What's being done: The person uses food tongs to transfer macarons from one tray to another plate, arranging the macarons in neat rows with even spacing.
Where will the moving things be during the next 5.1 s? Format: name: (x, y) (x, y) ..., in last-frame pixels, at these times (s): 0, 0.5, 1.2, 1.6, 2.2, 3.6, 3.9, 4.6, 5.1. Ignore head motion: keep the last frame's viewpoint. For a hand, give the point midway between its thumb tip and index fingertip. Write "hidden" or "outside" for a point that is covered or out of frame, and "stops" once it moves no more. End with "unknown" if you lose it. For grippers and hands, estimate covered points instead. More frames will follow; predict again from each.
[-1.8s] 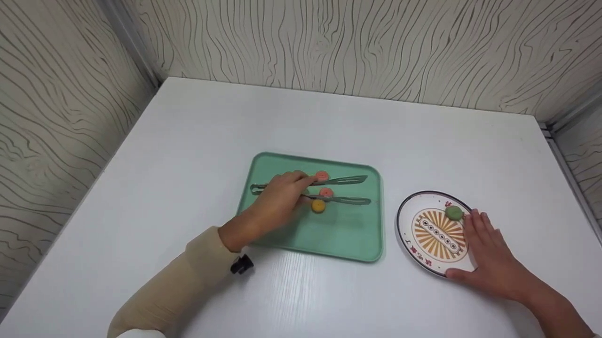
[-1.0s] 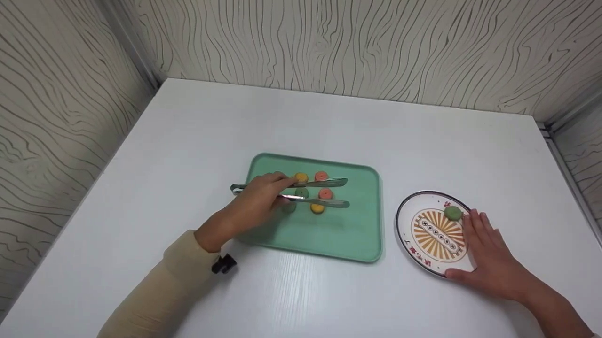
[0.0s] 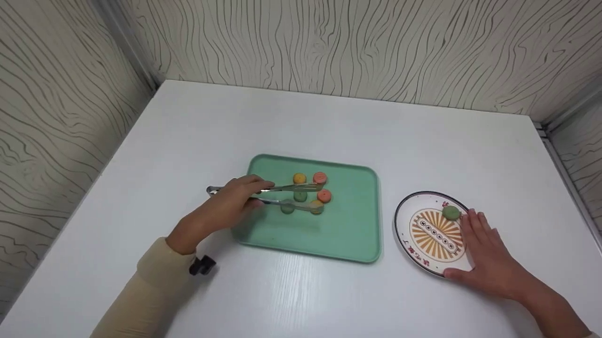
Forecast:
metal food tongs: (268, 194) (259, 194) (251, 194) (249, 195) (247, 197) stops
left hand: (277, 204) (267, 204) (259, 204) (257, 205) (257, 206) stops

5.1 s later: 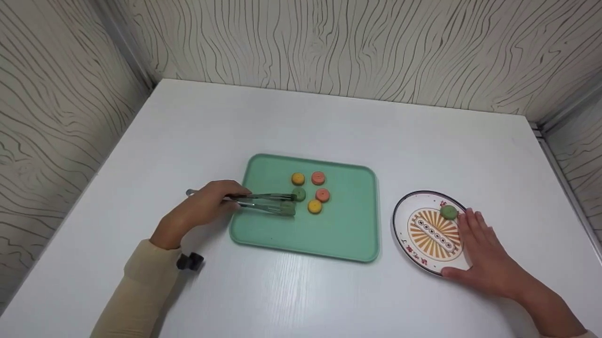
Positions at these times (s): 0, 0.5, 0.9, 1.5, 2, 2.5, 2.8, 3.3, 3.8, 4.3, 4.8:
metal food tongs: (244, 200) (244, 199) (244, 199) (243, 198) (243, 198) (246, 195) (248, 194) (254, 192) (261, 189) (271, 187) (285, 187)
green macaron: (287, 206) (287, 205) (287, 205) (286, 203) (286, 202) (290, 200) (292, 198) (298, 196) (305, 193) (316, 191) (329, 193)
left hand: (252, 209) (252, 210) (252, 210) (251, 208) (252, 207) (255, 206) (256, 204) (262, 203) (269, 199) (279, 198) (292, 198)

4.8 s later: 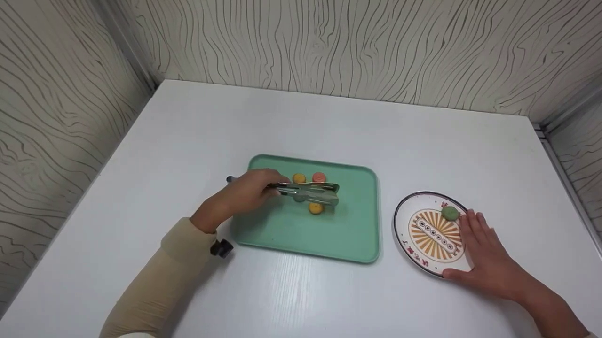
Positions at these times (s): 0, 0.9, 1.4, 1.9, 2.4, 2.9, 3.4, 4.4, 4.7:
metal food tongs: (286, 188) (303, 187) (314, 184) (326, 182) (333, 181) (341, 182) (350, 184) (371, 187) (374, 189)
green macaron: (329, 193) (347, 194) (359, 191) (371, 191) (376, 189) (385, 190) (394, 191) (417, 194) (419, 196)
left hand: (293, 199) (309, 200) (320, 192) (331, 193) (337, 192) (346, 195) (355, 197) (375, 200) (377, 202)

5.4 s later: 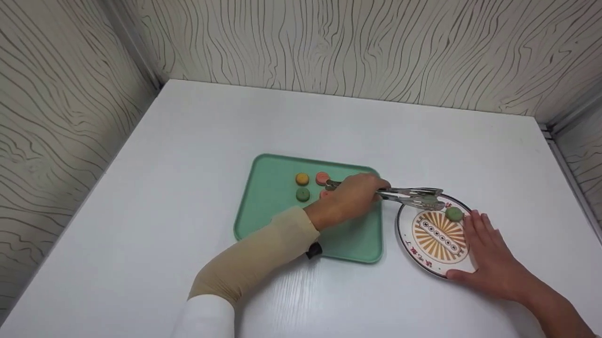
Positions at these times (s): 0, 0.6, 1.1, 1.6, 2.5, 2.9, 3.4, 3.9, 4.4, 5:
metal food tongs: (388, 193) (394, 197) (396, 198) (397, 200) (400, 199) stops
green macaron: (431, 199) (436, 203) (437, 205) stops
left hand: (391, 203) (399, 205) (400, 205) (400, 208) (404, 207) stops

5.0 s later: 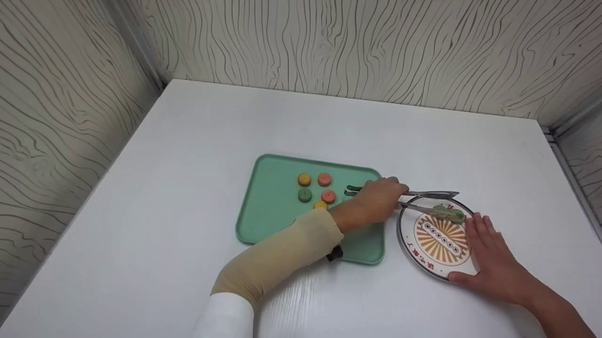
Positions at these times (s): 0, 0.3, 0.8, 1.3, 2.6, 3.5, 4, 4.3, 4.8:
metal food tongs: (405, 199) (405, 198) (400, 195) (394, 193) (363, 185) (337, 181) (324, 181) (317, 182) (305, 183)
left hand: (411, 208) (411, 207) (407, 204) (402, 203) (368, 198) (344, 195) (331, 191) (326, 193) (315, 198)

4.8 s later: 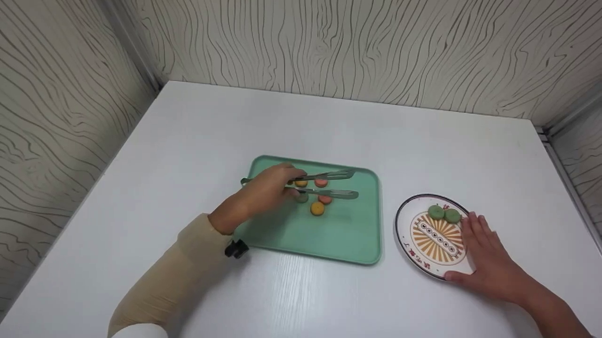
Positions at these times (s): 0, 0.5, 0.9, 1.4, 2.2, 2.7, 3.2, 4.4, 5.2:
metal food tongs: (302, 184) (290, 186) (279, 186) (266, 186) stops
left hand: (312, 199) (301, 196) (289, 196) (275, 195) (269, 196) (269, 197) (270, 198) stops

